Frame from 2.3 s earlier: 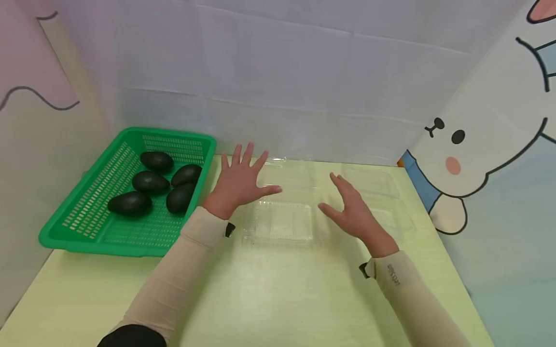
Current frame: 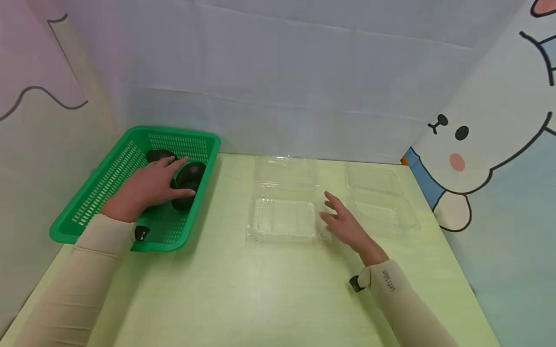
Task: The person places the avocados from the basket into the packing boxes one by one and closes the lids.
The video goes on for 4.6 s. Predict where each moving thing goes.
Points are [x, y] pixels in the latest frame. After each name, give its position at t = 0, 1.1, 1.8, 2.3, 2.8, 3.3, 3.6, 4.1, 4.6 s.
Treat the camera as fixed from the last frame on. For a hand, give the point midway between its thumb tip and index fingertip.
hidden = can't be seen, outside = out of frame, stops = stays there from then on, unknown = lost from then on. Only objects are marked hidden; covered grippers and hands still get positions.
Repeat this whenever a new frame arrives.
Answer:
dark green avocado: [183, 198] [188, 192] [188, 192] [186, 193] [181, 186] [181, 174] [196, 170] [220, 174] [235, 181]
left hand: [189, 176] [193, 193] [191, 194] [187, 193] [182, 186] [183, 172] [198, 169] [222, 174] [238, 181]

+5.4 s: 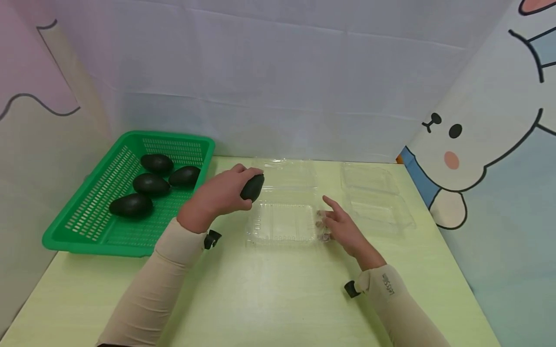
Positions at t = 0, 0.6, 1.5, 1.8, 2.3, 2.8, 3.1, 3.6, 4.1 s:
dark green avocado: [251, 188] [267, 193] [276, 203] [276, 207] stops
left hand: [254, 187] [269, 194] [278, 205] stops

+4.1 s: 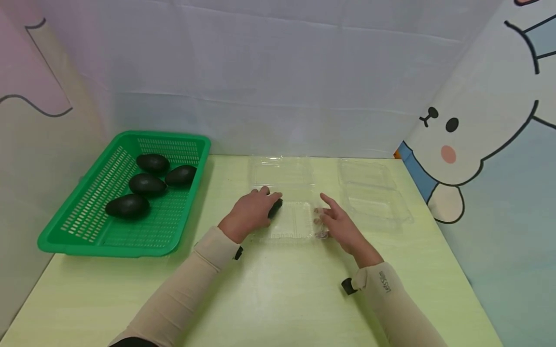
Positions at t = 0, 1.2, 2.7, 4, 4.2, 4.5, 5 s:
dark green avocado: [273, 208] [262, 207] stops
left hand: [274, 207] [215, 162] [192, 167] [189, 180] stops

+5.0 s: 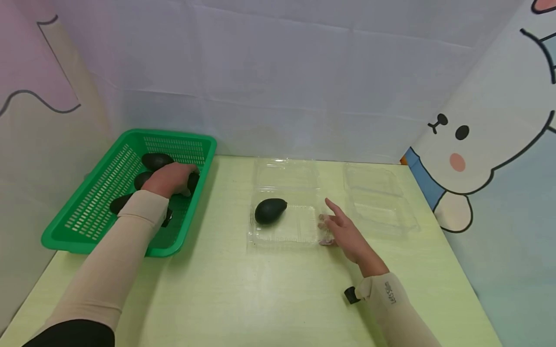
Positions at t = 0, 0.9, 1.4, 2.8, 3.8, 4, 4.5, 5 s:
dark green avocado: [191, 180] [189, 147] [221, 147] [293, 193] [308, 206] [309, 209] stops
left hand: [192, 184] [188, 149] [222, 147] [295, 195] [310, 208] [312, 211] stops

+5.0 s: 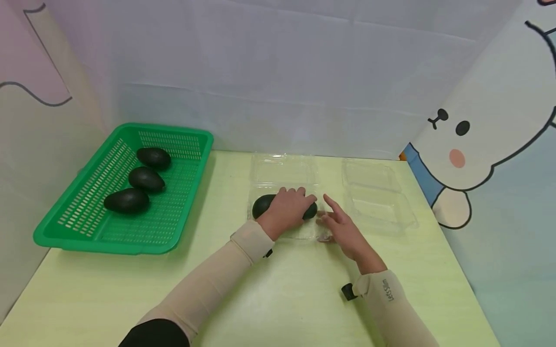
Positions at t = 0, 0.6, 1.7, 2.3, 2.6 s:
left hand: [308, 211] [302, 204] [229, 169] [189, 151] [177, 149]

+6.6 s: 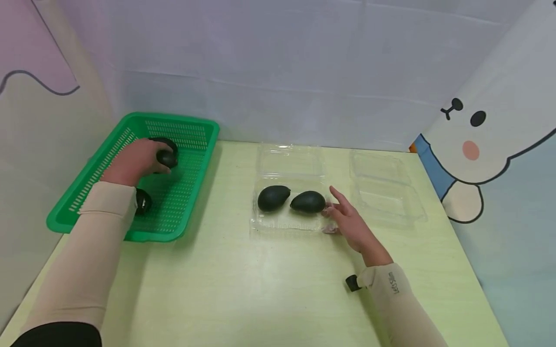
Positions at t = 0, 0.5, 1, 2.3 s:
dark green avocado: [165, 158] [171, 144] [190, 135] [230, 147]
left hand: [169, 164] [174, 148] [195, 137] [235, 153]

